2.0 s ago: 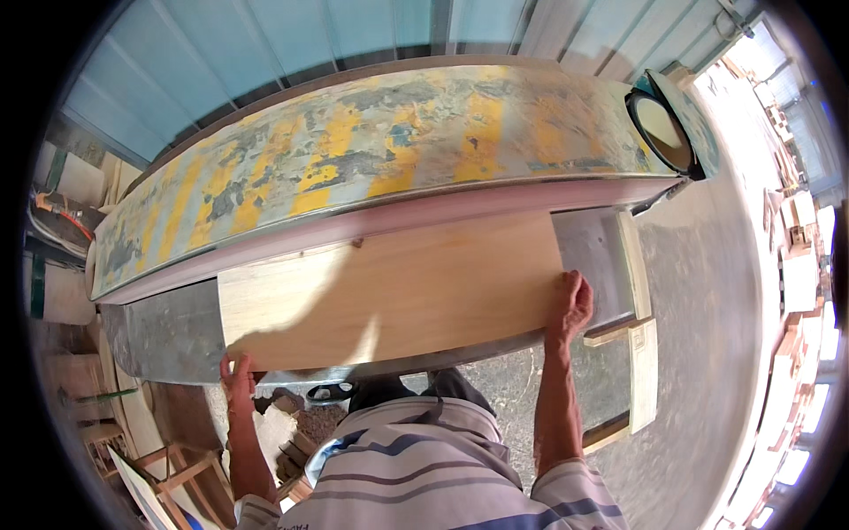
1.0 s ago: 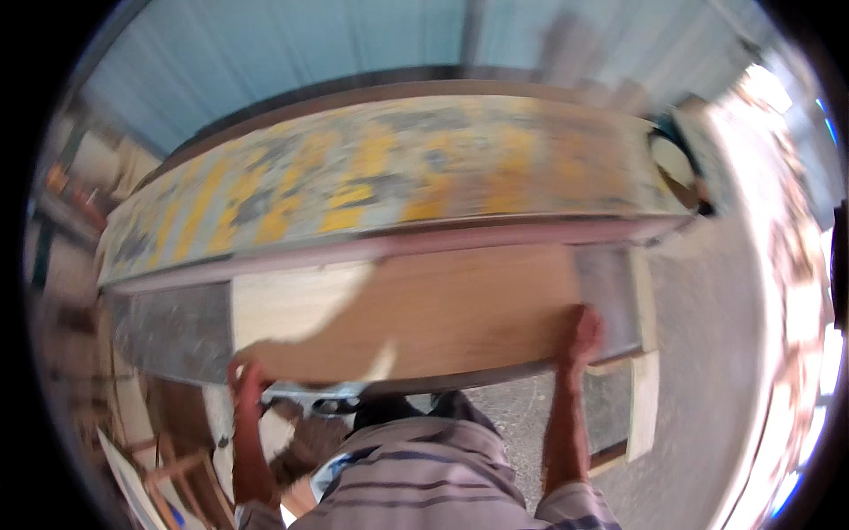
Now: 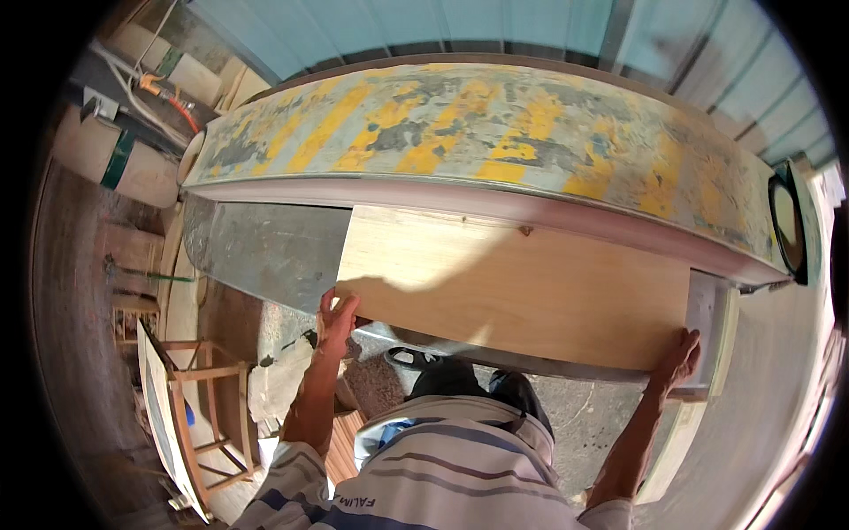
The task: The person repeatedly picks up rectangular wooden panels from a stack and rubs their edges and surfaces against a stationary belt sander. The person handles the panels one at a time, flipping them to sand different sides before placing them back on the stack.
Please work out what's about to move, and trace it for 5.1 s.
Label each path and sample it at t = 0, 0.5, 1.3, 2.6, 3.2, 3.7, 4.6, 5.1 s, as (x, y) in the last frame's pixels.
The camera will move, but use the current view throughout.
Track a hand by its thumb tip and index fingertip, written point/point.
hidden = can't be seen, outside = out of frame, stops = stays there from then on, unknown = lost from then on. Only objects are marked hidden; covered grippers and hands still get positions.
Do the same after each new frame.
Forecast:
rectangular wooden panel with carved corner motif: (520, 291) (467, 299) (471, 322) (526, 319) (498, 326) (498, 313) (473, 321) (468, 328)
left hand: (356, 297)/(340, 286) (298, 306)/(295, 302) (271, 275)/(280, 267) (268, 267)/(286, 260) (261, 265)/(259, 262) (254, 250)/(265, 247) (272, 262)/(282, 272) (368, 341)/(387, 343)
right hand: (695, 330)/(682, 331) (640, 345)/(637, 340) (679, 365)/(677, 351) (730, 344)/(723, 328) (734, 340)/(723, 324) (572, 365)/(590, 341) (740, 315)/(733, 289) (708, 354)/(715, 343)

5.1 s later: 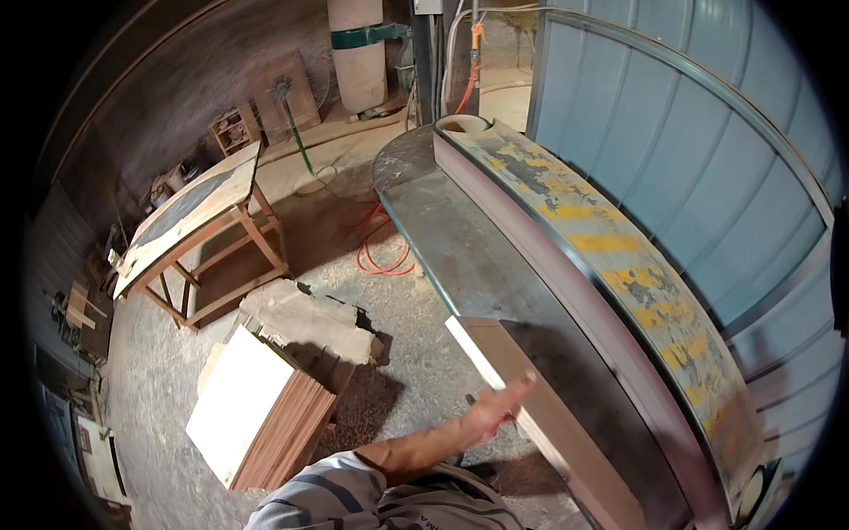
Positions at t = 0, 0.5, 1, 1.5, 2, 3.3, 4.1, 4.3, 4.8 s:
rectangular wooden panel with carved corner motif: (554, 427) (544, 423) (590, 403) (605, 426) (590, 474) outside outside outside outside
left hand: (530, 381)/(529, 392) (505, 420)/(514, 414) (526, 443)/(546, 425) (532, 483)/(560, 460) (527, 529)/(547, 508) outside outside outside outside
right hand: outside outside (610, 521)/(630, 511) (610, 518)/(630, 505) outside/(629, 515) outside outside outside outside

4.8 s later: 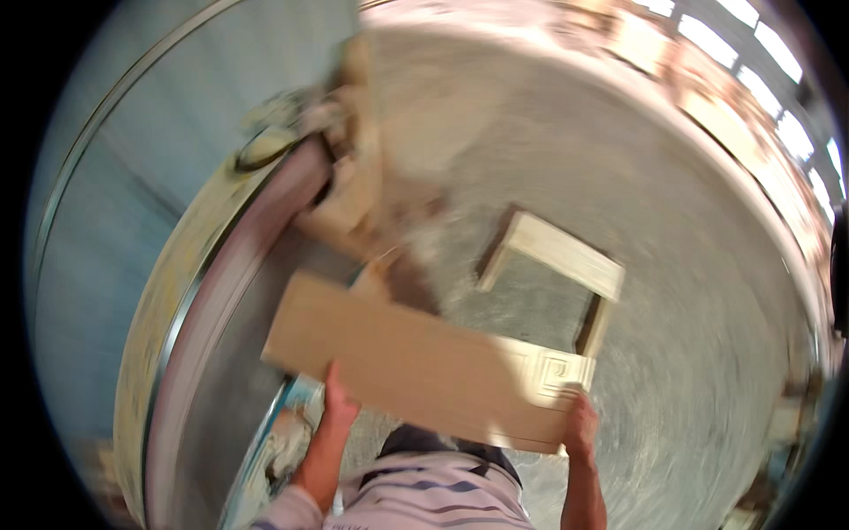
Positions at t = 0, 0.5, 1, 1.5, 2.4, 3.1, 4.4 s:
rectangular wooden panel with carved corner motif: (424, 368) (403, 344) (396, 326) (392, 324) (380, 321) stops
left hand: (334, 362)/(351, 354) (346, 346)/(326, 342) (344, 323)/(316, 333) (336, 317)/(311, 331) (326, 312)/(301, 328) (322, 320)/(291, 326) (326, 318)/(300, 327)
right hand: (580, 399)/(566, 395) (562, 378)/(551, 374) (546, 369)/(530, 368) (539, 365)/(522, 361) (529, 359)/(510, 356) stops

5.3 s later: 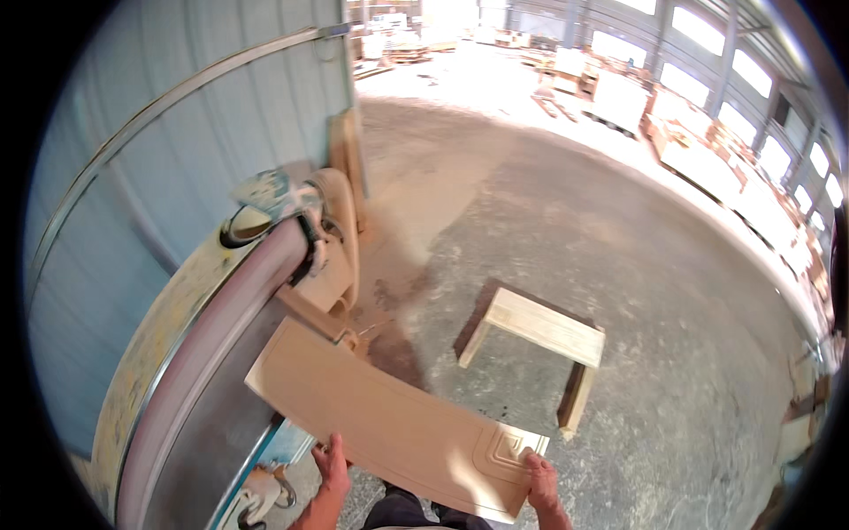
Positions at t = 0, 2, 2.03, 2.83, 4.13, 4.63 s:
rectangular wooden panel with carved corner motif: (395, 431) (487, 442) (483, 442) (452, 386) (394, 434) (368, 417)
left hand: (335, 435)/(329, 437) (431, 453)/(432, 439) (432, 454)/(433, 440) (419, 407)/(414, 392) (287, 409)/(308, 398) (326, 417)/(334, 415)
right hand: (535, 456)/(520, 458) (582, 438)/(580, 424) (575, 443)/(581, 426) (575, 464)/(573, 463) (555, 444)/(546, 437) (532, 455)/(520, 447)

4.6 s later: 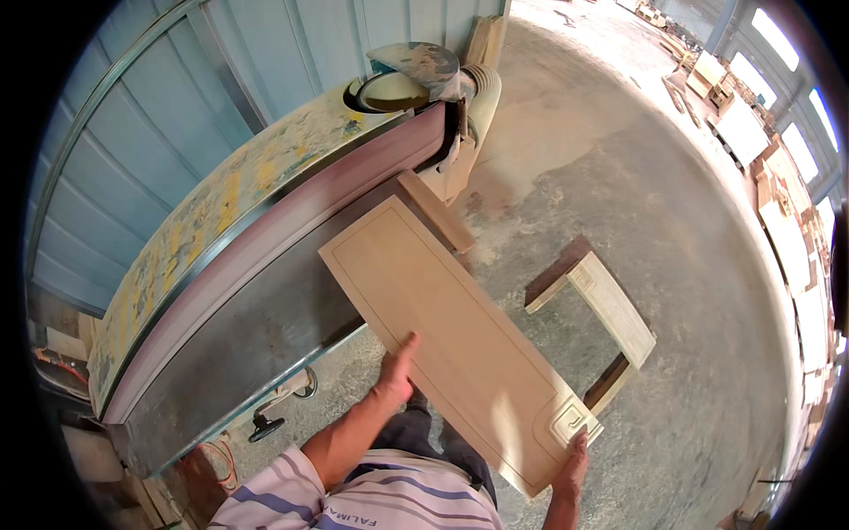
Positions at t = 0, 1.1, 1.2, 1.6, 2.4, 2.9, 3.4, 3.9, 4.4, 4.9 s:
rectangular wooden panel with carved corner motif: (454, 344) (446, 312) (446, 315) (451, 324) (498, 257) (609, 409) (587, 456) (559, 415) (553, 451) (624, 427)
left hand: (410, 333)/(412, 328) (412, 314)/(413, 318) (412, 315)/(413, 317) (404, 312)/(411, 312) (486, 330)/(479, 293) (546, 406)/(547, 388) (527, 428)/(534, 415) (520, 384)/(531, 369) (499, 403)/(493, 415) (575, 345)/(582, 354)
right hand: (589, 436)/(576, 422) (569, 419)/(553, 405) (565, 421)/(551, 410) (559, 417)/(542, 414) (579, 410)/(565, 414) (711, 472)/(762, 437) (660, 514)/(660, 489) (600, 485)/(611, 464) (630, 502)/(623, 494) outside

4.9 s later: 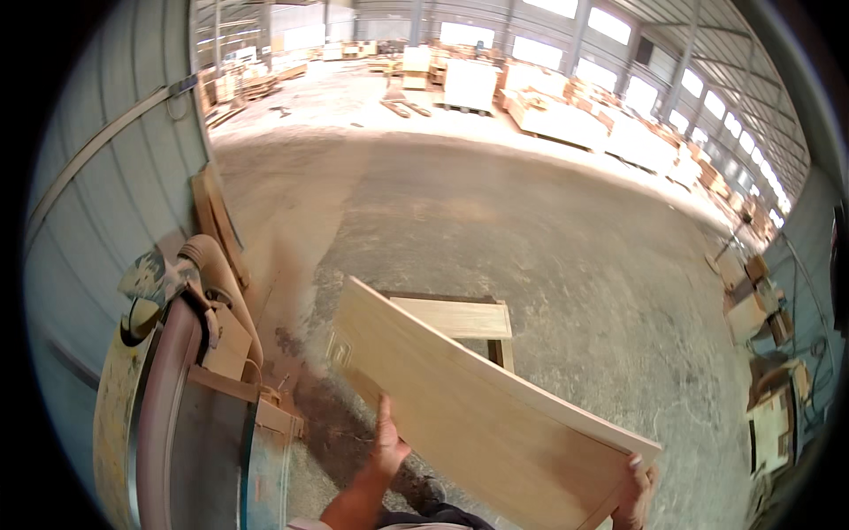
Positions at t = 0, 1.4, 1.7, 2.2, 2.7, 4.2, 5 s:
rectangular wooden panel with carved corner motif: (475, 421) (335, 469) (316, 461) (302, 457) (293, 458) (303, 456) (294, 459)
left hand: (384, 399)/(406, 395) (280, 486)/(288, 477) (278, 476)/(285, 471) (273, 471)/(284, 470) (262, 469)/(274, 469) (275, 471)/(284, 473) (265, 471)/(275, 471)
right hand: (636, 461)/(627, 452) (484, 423)/(469, 425) (465, 428)/(453, 430) (453, 433)/(441, 436) (439, 436)/(430, 436) (451, 434)/(441, 436) (438, 437)/(429, 438)

